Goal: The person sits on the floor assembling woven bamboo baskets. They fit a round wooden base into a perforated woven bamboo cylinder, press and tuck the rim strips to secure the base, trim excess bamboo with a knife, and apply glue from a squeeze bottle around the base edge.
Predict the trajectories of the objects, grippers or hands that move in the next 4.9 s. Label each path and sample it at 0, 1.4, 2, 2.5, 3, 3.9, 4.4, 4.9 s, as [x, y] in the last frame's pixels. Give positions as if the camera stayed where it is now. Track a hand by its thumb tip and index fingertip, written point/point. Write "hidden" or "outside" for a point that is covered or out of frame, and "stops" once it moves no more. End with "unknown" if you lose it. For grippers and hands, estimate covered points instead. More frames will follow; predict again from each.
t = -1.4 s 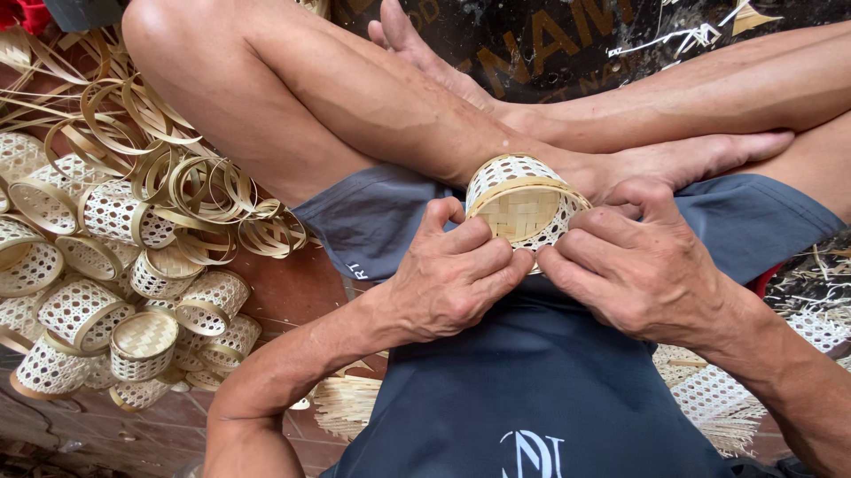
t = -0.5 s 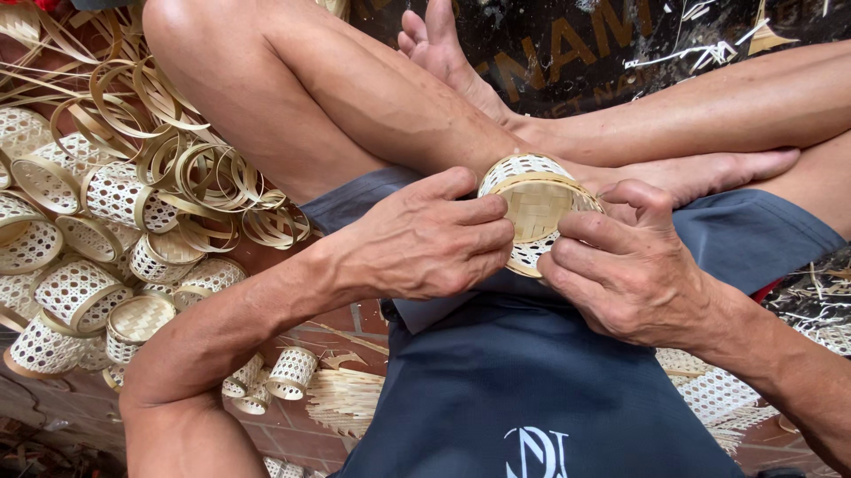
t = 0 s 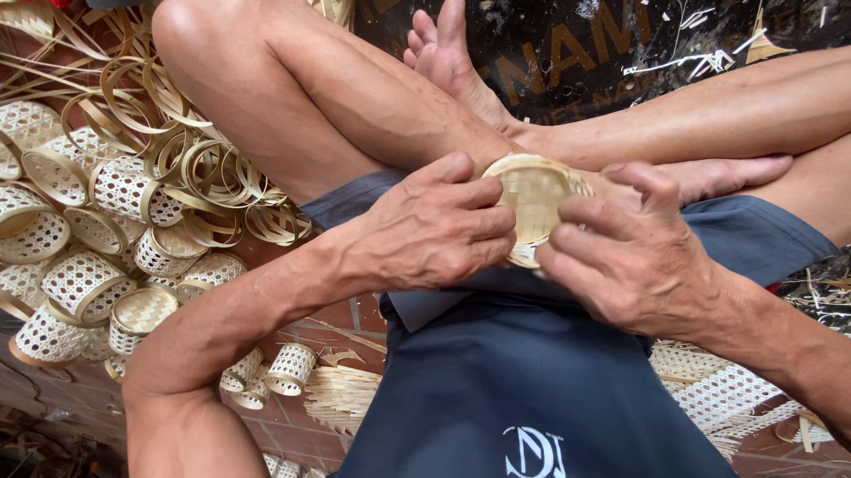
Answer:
small woven bamboo basket: [535, 210] [536, 246] [517, 168] [512, 213] [490, 217] [492, 214] [482, 218] [487, 214]
left hand: [487, 262]/[493, 243] [511, 317]/[492, 297] [520, 249]/[523, 222] [509, 200]/[516, 143] [470, 208]/[472, 177] [471, 195]/[458, 186] [465, 189]/[443, 171] [454, 228]/[451, 192]
right hand: [557, 272]/[546, 251] [541, 306]/[550, 294] [635, 245]/[638, 174] [552, 191]/[547, 160] [531, 196]/[530, 189] [511, 163]/[532, 173] [527, 203]/[520, 173] [539, 229]/[545, 203]

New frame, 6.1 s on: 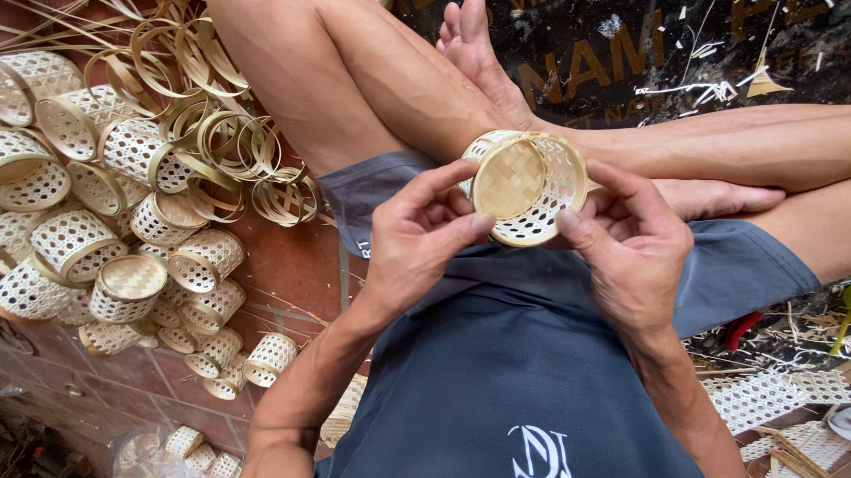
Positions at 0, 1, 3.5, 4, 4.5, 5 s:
small woven bamboo basket: [524, 187] [540, 164] outside [595, 39] [612, 103] [602, 108]
long thin bamboo strip: hidden hidden hidden outside outside [719, 262]
left hand: [489, 220]/[481, 163] [502, 190]/[520, 127] outside [547, 38]/[562, 4] [593, 50]/[589, 43] [599, 33]/[608, 20]
right hand: [565, 215]/[591, 166] [592, 174]/[605, 138] unknown

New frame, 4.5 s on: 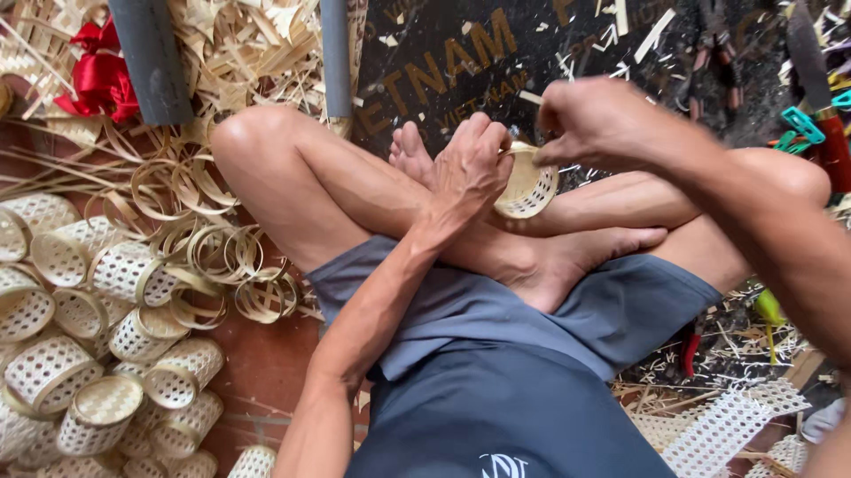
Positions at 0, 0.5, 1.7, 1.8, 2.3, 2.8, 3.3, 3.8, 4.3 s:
small woven bamboo basket: [525, 182] [521, 186] [515, 183] [515, 183] [507, 179] [499, 178] [505, 172] stops
long thin bamboo strip: [531, 98] [633, 285] [613, 224] [615, 223] [553, 176] [701, 201] [694, 178] [688, 165] [683, 160]
left hand: [503, 150]/[499, 146] [506, 138]/[509, 131] [512, 151]/[510, 143] [512, 151]/[508, 144] [486, 160]/[486, 143] [497, 194]/[487, 191] [482, 141]/[480, 136] [495, 147]/[497, 139] [497, 147]/[500, 141]
right hand: [542, 158]/[552, 126] [523, 143]/[532, 132] [522, 152]/[523, 149] [521, 150]/[523, 150] [556, 192]/[560, 177] [561, 195]/[557, 189] [553, 151]/[554, 144] [548, 145]/[551, 138] [545, 142]/[548, 134]

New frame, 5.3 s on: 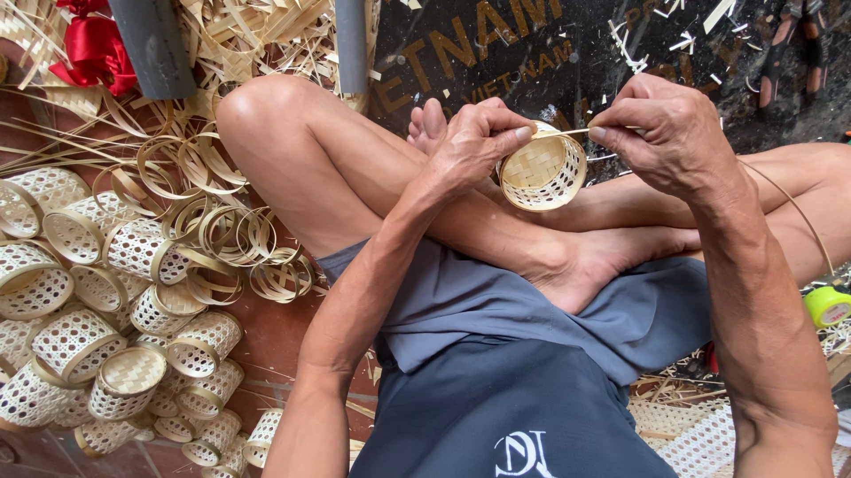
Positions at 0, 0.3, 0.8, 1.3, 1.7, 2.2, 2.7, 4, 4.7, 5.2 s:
long thin bamboo strip: [753, 169] [750, 171] [739, 141] [724, 92] [685, 131] [734, 259] hidden [733, 144] hidden hidden
left hand: [528, 135]/[532, 127] [528, 136]/[533, 127] [524, 146]/[535, 131] [528, 141]/[531, 131] [526, 143]/[528, 133] [527, 145]/[525, 137] [530, 151]/[526, 141] [517, 158]/[507, 154] [517, 145]/[510, 146] [518, 149]/[508, 147]
right hand: [596, 134]/[600, 125] [597, 133]/[599, 123] [585, 127]/[585, 119] [556, 129]/[571, 123] [551, 134]/[567, 128] [552, 141]/[567, 140] [551, 142]/[556, 145] [544, 130]/[553, 123] [554, 131]/[563, 126] [542, 146]/[542, 138]

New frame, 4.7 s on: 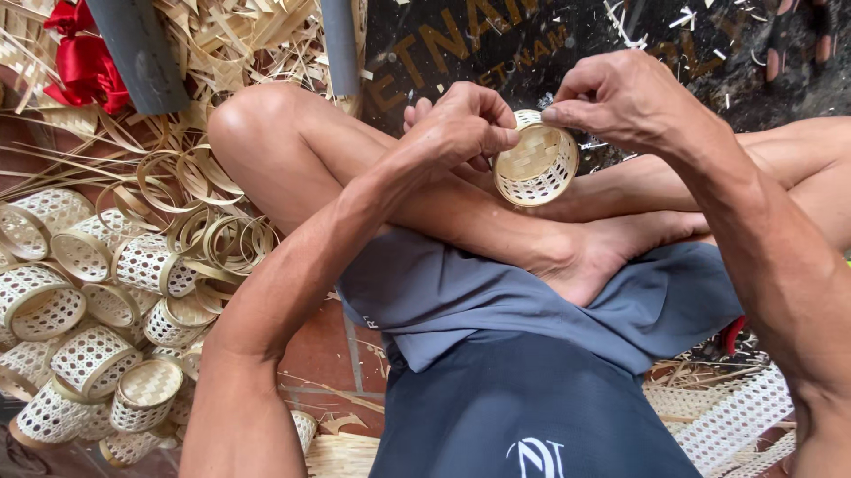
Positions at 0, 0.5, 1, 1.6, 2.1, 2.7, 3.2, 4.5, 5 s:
small woven bamboo basket: [535, 159] [532, 158] [528, 161] [527, 161] [528, 158] [520, 163] [551, 161] [556, 163] [551, 168]
left hand: [517, 134]/[510, 136] [518, 138]/[508, 137] [527, 137]/[511, 135] [506, 146]/[514, 131] [522, 131]/[515, 133] [520, 149]/[504, 143] [523, 148]/[516, 147] [533, 152]/[524, 150] [539, 148]/[533, 146]
right hand: [554, 117]/[563, 111] [543, 134]/[542, 125] [546, 135]/[552, 131] [543, 131]/[539, 128] [545, 127]/[541, 126] [541, 145]/[544, 138] [562, 120]/[566, 112] [566, 134]/[566, 122] [561, 143]/[565, 134]

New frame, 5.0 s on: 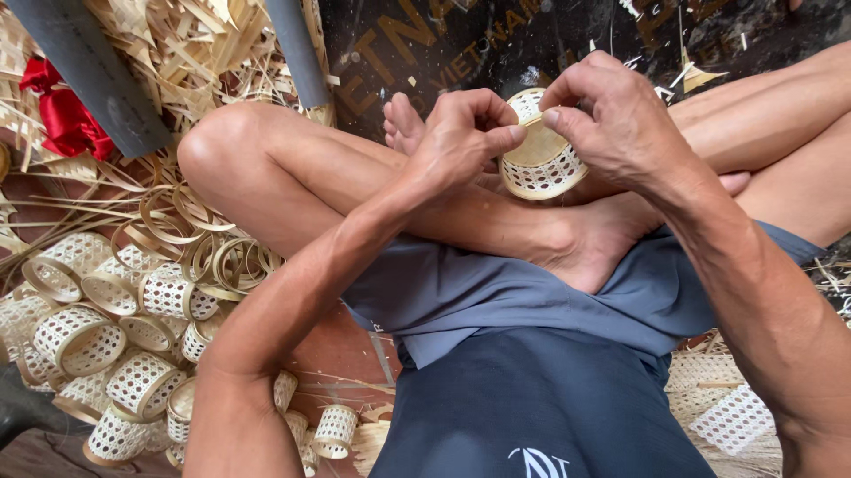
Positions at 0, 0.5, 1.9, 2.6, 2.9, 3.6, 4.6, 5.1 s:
small woven bamboo basket: [543, 146] [544, 152] [548, 142] [558, 143] [553, 141] [542, 156] [544, 149] [526, 155]
left hand: [527, 126]/[520, 123] [529, 117]/[519, 120] [521, 138]/[527, 125] [524, 139]/[528, 121] [527, 134]/[527, 119] [522, 141]/[511, 137] [525, 130]/[517, 130] [491, 132]/[483, 135]
right hand: [550, 117]/[553, 105] [554, 104]/[559, 91] [538, 101]/[534, 106] [565, 96]/[576, 88] [552, 107]/[567, 102] [529, 118]/[543, 104] [559, 116]/[564, 105] [505, 123]/[505, 108]

